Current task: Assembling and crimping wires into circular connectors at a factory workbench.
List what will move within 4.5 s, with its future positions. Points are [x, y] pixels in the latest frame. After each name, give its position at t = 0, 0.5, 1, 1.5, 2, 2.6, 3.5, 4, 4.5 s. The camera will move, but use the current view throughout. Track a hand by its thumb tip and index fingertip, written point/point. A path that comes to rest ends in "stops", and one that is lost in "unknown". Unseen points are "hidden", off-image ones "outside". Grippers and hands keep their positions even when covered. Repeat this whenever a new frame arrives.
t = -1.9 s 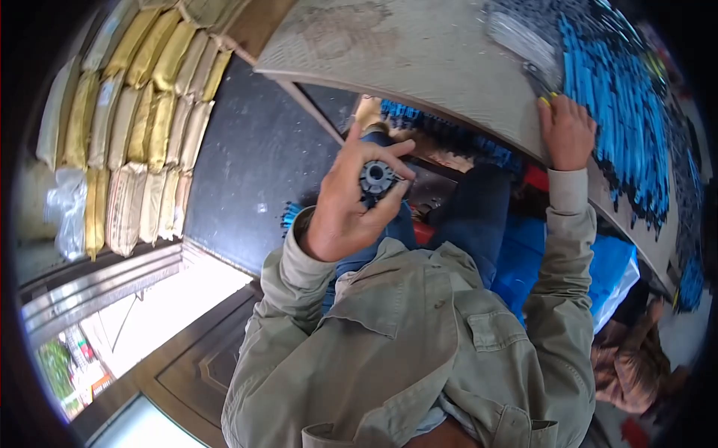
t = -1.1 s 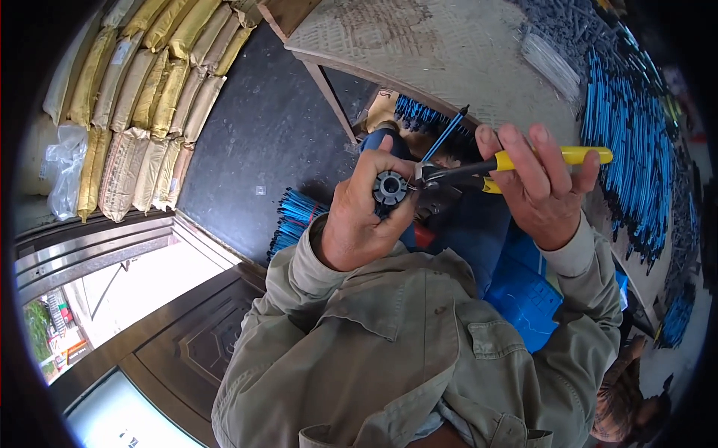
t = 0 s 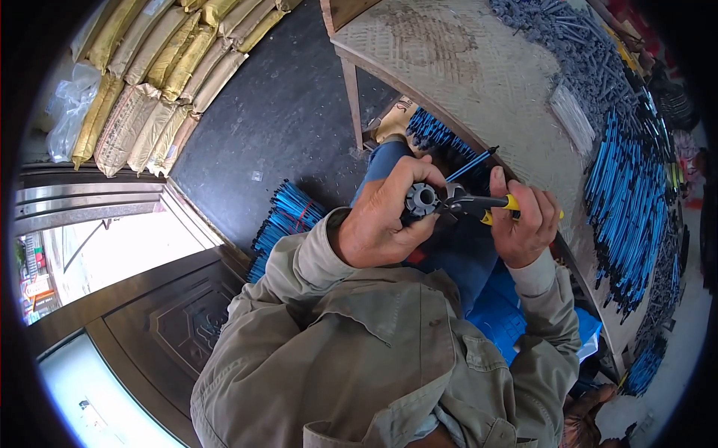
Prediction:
yellow-handled pliers: [494, 205] [474, 274] [465, 285] [465, 272] [469, 238] [450, 216] [478, 197] [415, 180] [423, 162]
blue umbrella rib assembly: [422, 200] [412, 243] [402, 246] [409, 236] [413, 223] [411, 209] [421, 242] [365, 216] [365, 227]
left hand: [431, 209]/[439, 180] [430, 290]/[458, 234] [397, 308]/[443, 252] [407, 296]/[449, 237] [435, 277]/[446, 219] [444, 250]/[447, 185] [382, 297]/[386, 199] [392, 238]/[365, 170] [393, 250]/[379, 184]
right hand: [490, 191]/[506, 190] [490, 320]/[488, 282] [482, 320]/[470, 271] [481, 305]/[473, 259] [489, 250]/[499, 226] [444, 228]/[455, 216] [455, 236]/[438, 221] [402, 201]/[398, 190] [398, 188]/[396, 178]

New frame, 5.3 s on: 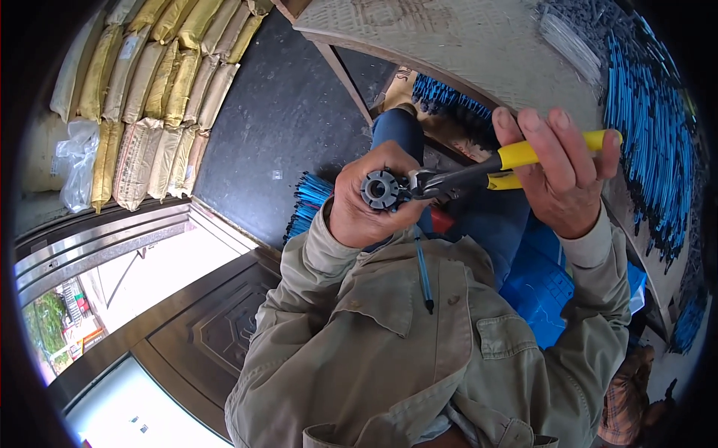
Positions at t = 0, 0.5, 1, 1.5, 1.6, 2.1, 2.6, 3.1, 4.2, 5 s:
yellow-handled pliers: [494, 168] [473, 179] [462, 236] [463, 231] [450, 214] [464, 213] [471, 192] [464, 186] [427, 223] [454, 207]
blue umbrella rib assembly: [384, 192] [372, 189] [378, 218] [372, 208] [359, 195] [373, 195] [386, 190] [380, 182] [368, 196] [388, 189]
left hand: [425, 201]/[414, 185] [414, 196]/[404, 182] [407, 280]/[427, 198] [401, 261]/[420, 192] [402, 249]/[415, 179] [416, 245]/[426, 184] [432, 234]/[431, 171] [428, 226]/[421, 163] [396, 248]/[396, 183] [396, 234]/[407, 168]
right hand: [495, 130]/[499, 125] [480, 145]/[497, 138] [504, 253]/[505, 209] [518, 274]/[477, 229] [493, 272]/[473, 214] [522, 264]/[488, 217] [525, 204]/[526, 181] [498, 206]/[512, 189] [435, 238]/[437, 218] [469, 227]/[468, 210]

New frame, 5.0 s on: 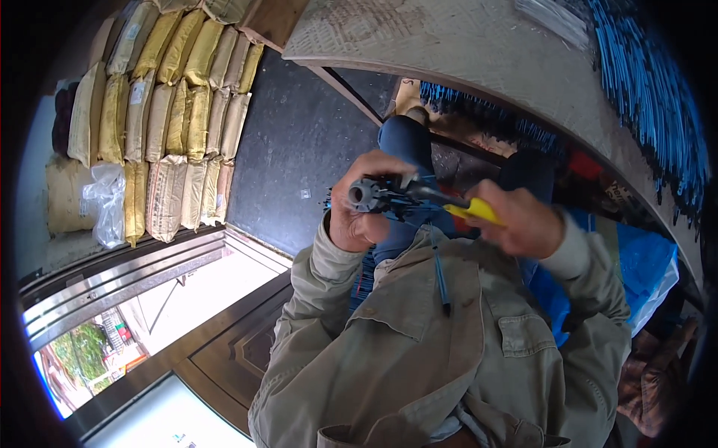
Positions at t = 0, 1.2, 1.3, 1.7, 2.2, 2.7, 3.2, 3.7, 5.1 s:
yellow-handled pliers: [454, 204] [513, 45] [517, 54] stops
blue umbrella rib assembly: [384, 197] [340, 169] [348, 174] [384, 216] [405, 179] [420, 191] [414, 213] [413, 219] [421, 237]
left hand: [396, 238]/[401, 174] [230, 170]/[262, 136] [233, 189]/[256, 157] [310, 181]/[337, 164] [374, 196]/[380, 188] [408, 180]/[416, 165] [406, 204]/[410, 186] [397, 208]/[412, 196] [380, 242]/[406, 234]
right hand: [477, 222]/[473, 205] [526, 69]/[536, 46] [483, 100]/[479, 54] [394, 212]/[364, 189] [411, 198]/[402, 172] [426, 187]/[418, 169] [420, 204]/[413, 186] [418, 228]/[413, 211] [440, 227]/[436, 204]

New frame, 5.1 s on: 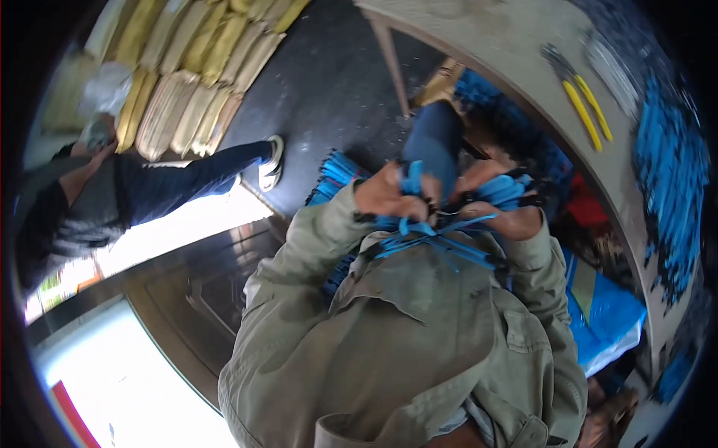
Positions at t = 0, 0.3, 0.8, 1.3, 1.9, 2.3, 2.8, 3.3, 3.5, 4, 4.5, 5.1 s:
blue umbrella rib assembly: [443, 218] [449, 196] [454, 203] [442, 211] [443, 214] [443, 209] [414, 199] [411, 175] [416, 173] [425, 182] [440, 214] [427, 207]
grey plastic tube connector: hidden hidden hidden hidden hidden hidden hidden hidden hidden [589, 12] [549, 31] hidden
left hand: [403, 211]/[425, 212] [373, 152]/[445, 172] [409, 213]/[435, 182] [404, 198]/[412, 191] [436, 208]/[425, 196] [446, 221]/[449, 187] [406, 209]/[420, 180] [403, 186]/[411, 160] [409, 178]/[420, 154] [421, 187]/[432, 163] [425, 228]/[443, 201] [424, 217]/[432, 190]
right hand: [465, 214]/[468, 192] [482, 189]/[488, 168] [474, 199]/[474, 178] [463, 203]/[463, 184] [458, 207]/[466, 187] [458, 207]/[465, 185] [530, 116]/[517, 86] [601, 1]/outside [605, 16]/[596, 3] [595, 19]/[596, 12] [564, 51]/[562, 27] [458, 191]/[443, 137]

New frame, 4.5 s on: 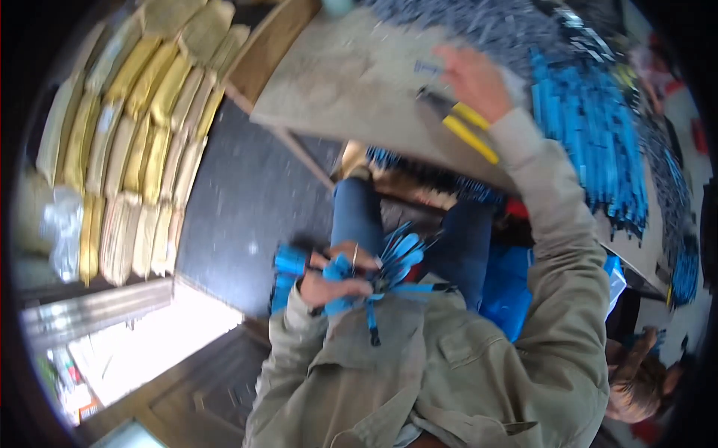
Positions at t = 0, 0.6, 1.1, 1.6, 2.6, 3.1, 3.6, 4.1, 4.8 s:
blue umbrella rib assembly: [376, 278] [359, 278] [391, 291] [390, 286] [381, 292] [385, 298] [380, 309] [371, 313] [372, 238]
grey notched round hub: hidden [360, 266] [392, 281] [392, 271] [382, 277] [391, 291] [389, 299] [378, 308] [380, 228]
left hand: [367, 294]/[374, 266] [363, 286]/[362, 260] [389, 297]/[388, 272] [387, 295]/[375, 268] [377, 292]/[376, 266] [362, 280]/[373, 268] [362, 303]/[369, 295] [359, 310]/[361, 298] [289, 282]/[294, 254]
right hand: [446, 80]/[438, 57] [379, 257]/[350, 219] [398, 280]/[384, 248] [395, 264]/[390, 261] [389, 294]/[392, 254] [397, 306]/[393, 277] [396, 317]/[391, 288] [389, 323]/[381, 293] [374, 245]/[381, 222]

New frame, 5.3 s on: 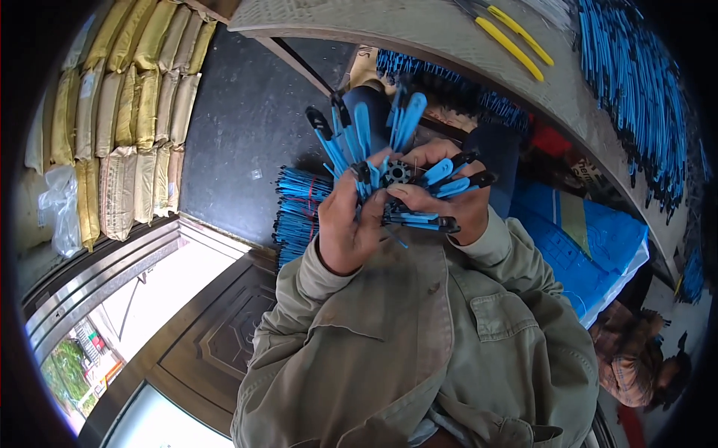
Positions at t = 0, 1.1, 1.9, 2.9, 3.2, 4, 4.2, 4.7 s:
yellow-handled pliers: [507, 31] [507, 31] [507, 31] [454, 174] [457, 171] [429, 196] [443, 237] [452, 238]
blue umbrella rib assembly: [390, 170] [363, 236] [357, 190] [371, 202] [369, 203] [362, 211] [378, 234] [382, 225]
grey notched round hub: [396, 174] [364, 227] [360, 197] [368, 199] [367, 200] [361, 209] [377, 231] [380, 224]
left hand: [380, 195]/[371, 157] [389, 247]/[378, 206] [385, 202]/[375, 185] [404, 220]/[396, 183] [403, 221]/[394, 182] [396, 235]/[388, 183] [402, 264]/[411, 205] [401, 263]/[419, 213]
right hand: [393, 194]/[408, 164] [389, 233]/[384, 226] [465, 111]/[473, 106] [461, 142]/[460, 139] [460, 131]/[463, 135] [469, 212]/[462, 181] [475, 239]/[469, 196] [496, 266]/[463, 245]

